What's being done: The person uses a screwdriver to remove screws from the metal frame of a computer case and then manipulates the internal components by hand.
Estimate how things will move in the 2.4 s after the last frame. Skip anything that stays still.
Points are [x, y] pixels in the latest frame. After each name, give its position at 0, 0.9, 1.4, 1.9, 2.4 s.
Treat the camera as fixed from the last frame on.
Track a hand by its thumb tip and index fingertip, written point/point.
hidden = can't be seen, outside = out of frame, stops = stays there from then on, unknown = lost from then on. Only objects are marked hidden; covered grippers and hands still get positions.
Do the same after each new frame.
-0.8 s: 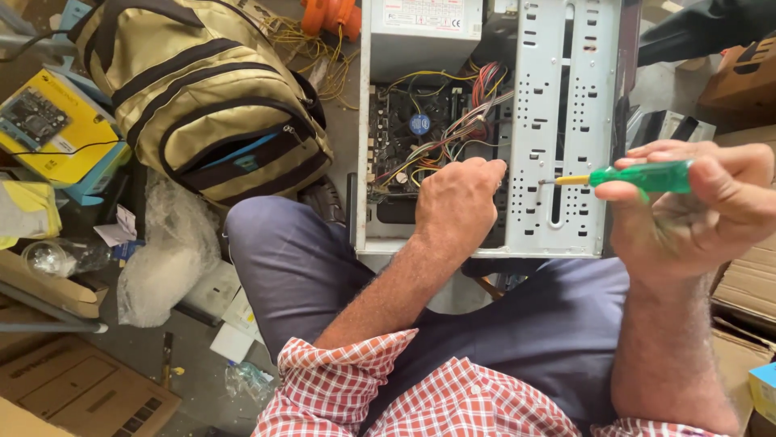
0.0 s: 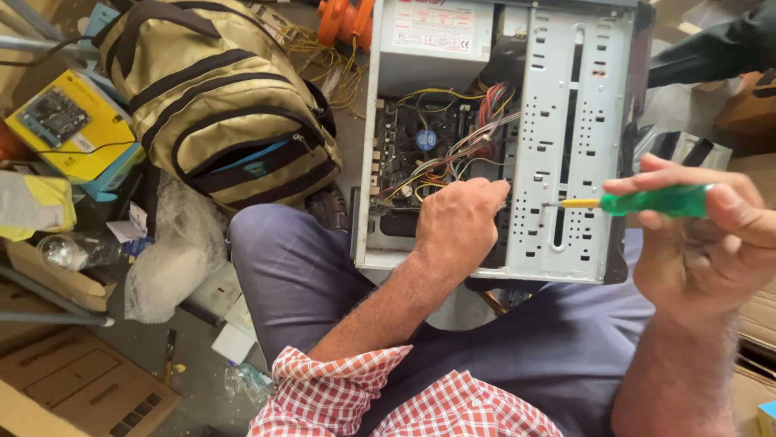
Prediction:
green-handled screwdriver: [630, 203] [614, 203] [618, 200] [632, 200] [629, 207]
right hand: [630, 204]/[732, 186] [619, 213]/[703, 197] [616, 198]/[708, 191] [634, 212]/[721, 201] [643, 219]/[719, 199]

